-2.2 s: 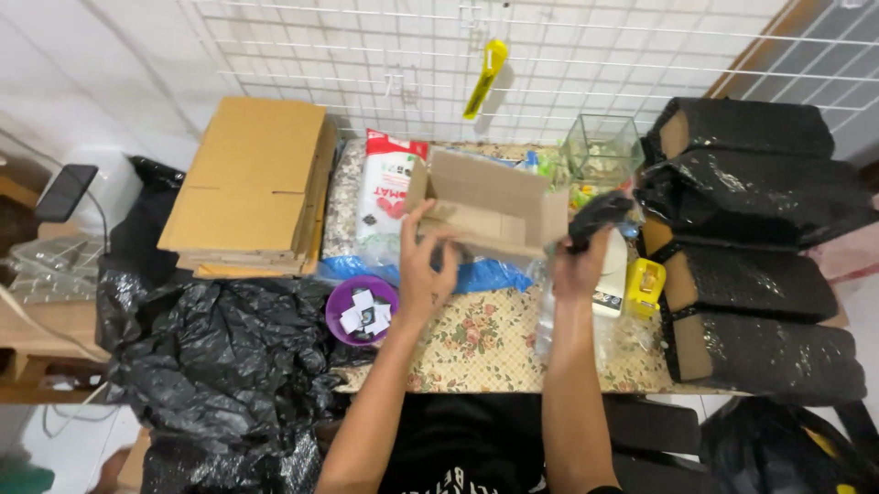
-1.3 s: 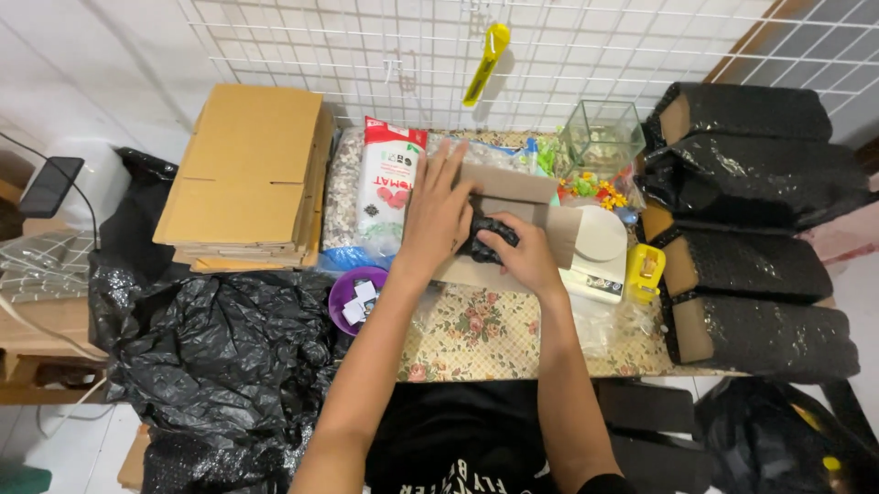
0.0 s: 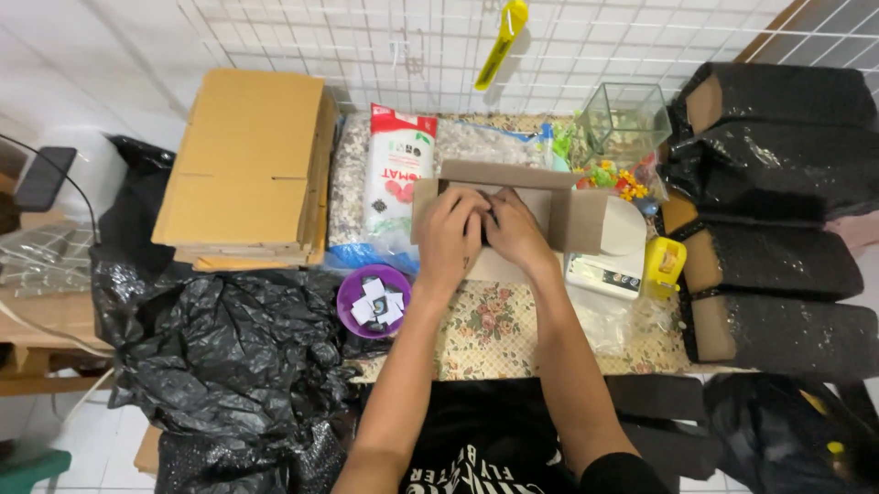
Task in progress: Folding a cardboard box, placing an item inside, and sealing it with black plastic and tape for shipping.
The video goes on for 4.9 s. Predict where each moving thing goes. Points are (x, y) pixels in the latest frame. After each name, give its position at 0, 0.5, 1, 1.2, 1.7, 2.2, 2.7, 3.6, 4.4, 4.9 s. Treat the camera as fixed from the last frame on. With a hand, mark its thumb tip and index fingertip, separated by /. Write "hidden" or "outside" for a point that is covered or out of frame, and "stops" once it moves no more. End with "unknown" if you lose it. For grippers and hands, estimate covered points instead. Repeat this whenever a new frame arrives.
small brown cardboard box: (505, 222) (502, 215) (499, 213) (498, 215) (498, 218) (495, 220) (500, 219) (501, 209) (504, 184) (504, 180)
left hand: (472, 207)/(487, 211) (482, 224)/(481, 205) (477, 210)/(480, 204) (491, 228)/(482, 210) (477, 236)/(485, 196) (487, 218)/(480, 211) (477, 220)/(485, 205) (490, 230)/(498, 227) (507, 241)/(505, 209) (520, 264)/(532, 258)
right hand: (484, 214)/(482, 209) (485, 209)/(476, 205) (495, 200)/(486, 196) (498, 195)/(488, 194) (503, 201)/(495, 203) (501, 207)/(496, 209) (501, 211)/(494, 207) (497, 249)/(500, 241) (516, 208)/(514, 208) (601, 237)/(596, 234)

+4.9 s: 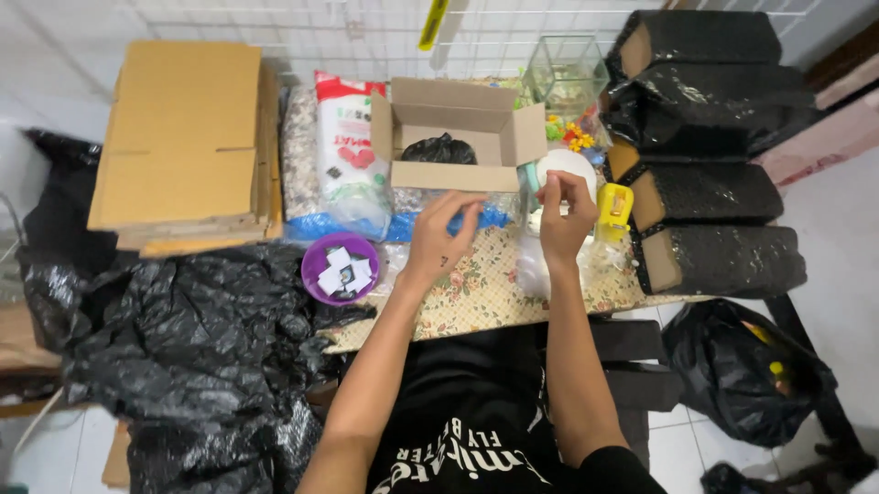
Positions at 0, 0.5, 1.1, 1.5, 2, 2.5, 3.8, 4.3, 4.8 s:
small round logo sticker: hidden hidden hidden hidden (344, 231) (400, 190) (464, 172) (463, 179) (486, 143)
left hand: (479, 207)/(490, 200) (360, 197)/(370, 188) (317, 243)/(317, 239) (318, 241)/(319, 239) (307, 224)/(317, 220) (398, 190)/(398, 187) (460, 173)/(455, 139) (455, 168)/(450, 150) (441, 152)/(443, 140)
right hand: (553, 176)/(548, 173) (388, 233)/(383, 226) (343, 267)/(334, 256) (344, 270)/(340, 259) (352, 228)/(347, 229) (407, 193)/(403, 175) (483, 167)/(488, 144) (469, 170)/(472, 151) (494, 136)/(497, 129)

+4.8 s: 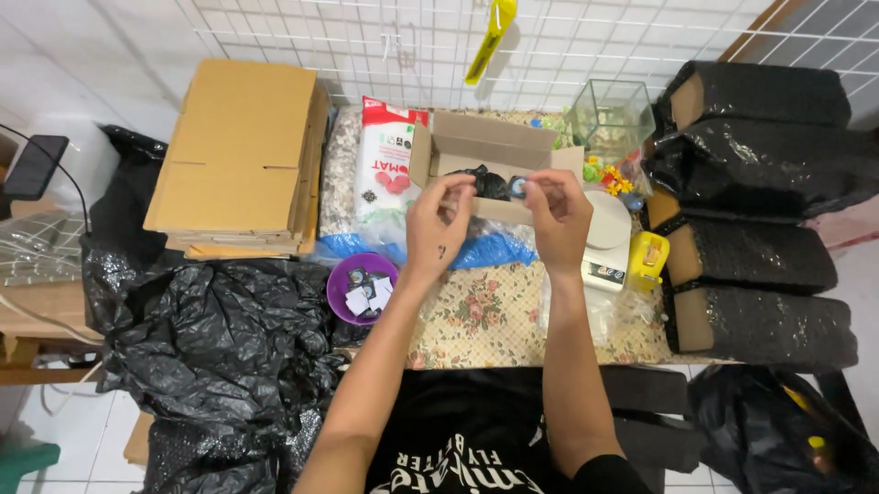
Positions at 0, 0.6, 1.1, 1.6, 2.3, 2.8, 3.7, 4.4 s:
small brown cardboard box: (489, 165) (493, 185) (491, 200) (492, 205) (493, 202) (494, 202) (492, 177) (492, 172)
black plastic-wrapped bundle: (481, 182) (481, 182) (499, 192) (487, 202) (493, 200) (469, 194) (491, 192) (491, 192)
small round logo sticker: (518, 187) (495, 182) (515, 180) (492, 189) (508, 189) hidden hidden hidden
left hand: (472, 191)/(476, 179) (487, 216)/(484, 218) (488, 183)/(496, 171) (475, 184)/(474, 189) (474, 190)/(484, 180) (471, 216)/(485, 211) (473, 161)/(489, 132) (458, 210)/(471, 193)
right hand: (527, 181)/(531, 174) (499, 181)/(495, 172) (527, 175)/(518, 169) (508, 187)/(500, 182) (517, 186)/(511, 182) (490, 203)/(490, 196) (526, 202)/(553, 171) (518, 222)/(541, 183)

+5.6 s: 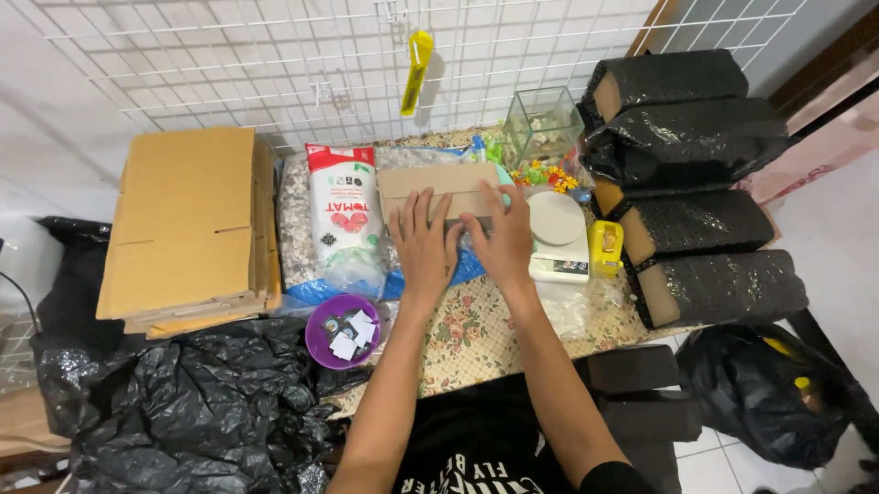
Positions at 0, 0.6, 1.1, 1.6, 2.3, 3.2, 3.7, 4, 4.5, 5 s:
left hand: (461, 224)/(449, 196) (454, 224)/(448, 205) (519, 262)/(530, 258) (599, 252)/(609, 235) (618, 248)/(623, 233) (625, 249)/(634, 238) (624, 249)/(624, 240) (619, 248)/(620, 239) stops
right hand: (462, 214)/(482, 183) (525, 234)/(523, 218) (624, 264)/(618, 256) (616, 259)/(619, 257) (617, 261)/(622, 262) (618, 271)/(630, 268) stops

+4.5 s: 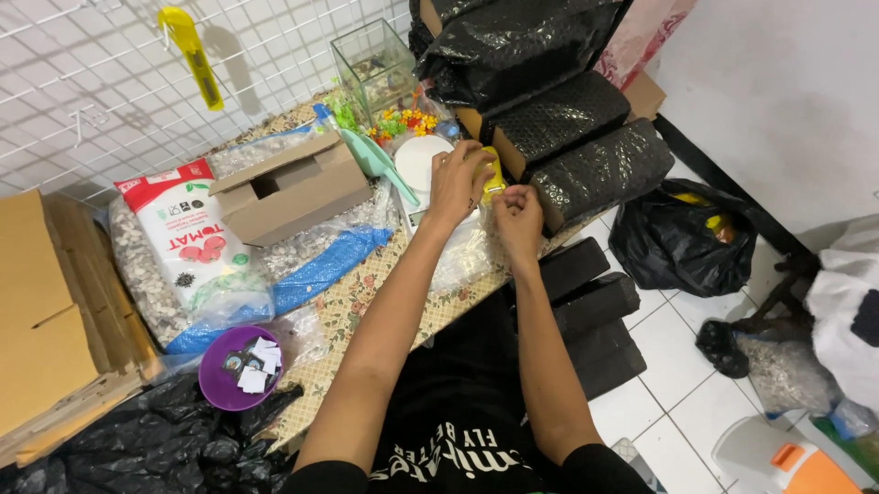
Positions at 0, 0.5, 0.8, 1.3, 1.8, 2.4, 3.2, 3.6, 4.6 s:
strip of clear tape: (499, 193) (497, 193) (496, 193) (494, 195) (410, 219) (296, 252) (284, 211) (286, 197) (298, 199)
left hand: (492, 172)/(493, 161) (489, 166)/(490, 159) (489, 167)/(489, 159) (490, 169)/(492, 156) (403, 230)/(401, 212) (292, 258)/(295, 256) (273, 244)/(266, 225) (269, 183)/(268, 173) (286, 182)/(273, 176)
right hand: (495, 199)/(505, 195) (498, 196)/(509, 191) (495, 197)/(507, 193) (499, 202)/(509, 191) (416, 216)/(422, 186) (306, 248)/(291, 210) (305, 199)/(304, 201) (302, 207)/(302, 211) (305, 208)/(307, 209)

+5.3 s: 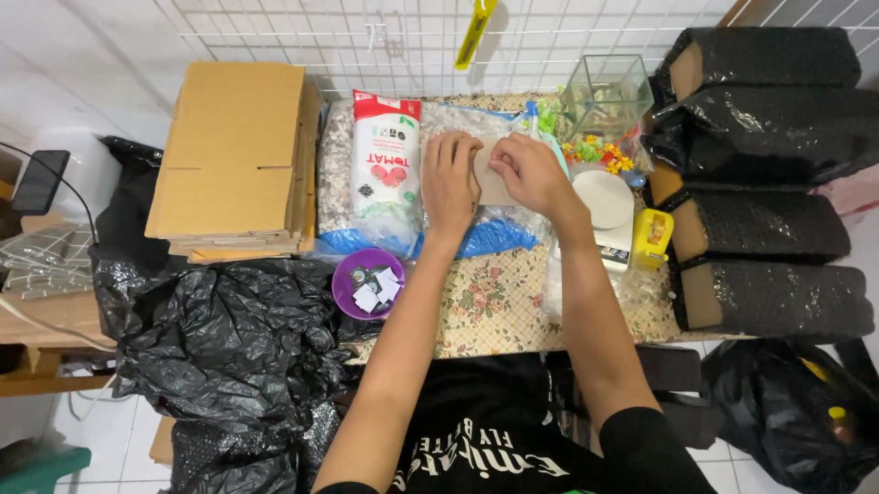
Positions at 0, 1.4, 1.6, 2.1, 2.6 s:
right hand: (492, 162)/(498, 163) (483, 174)/(495, 149) (494, 172)/(499, 156) (497, 170)/(500, 161) (519, 190)/(522, 190)

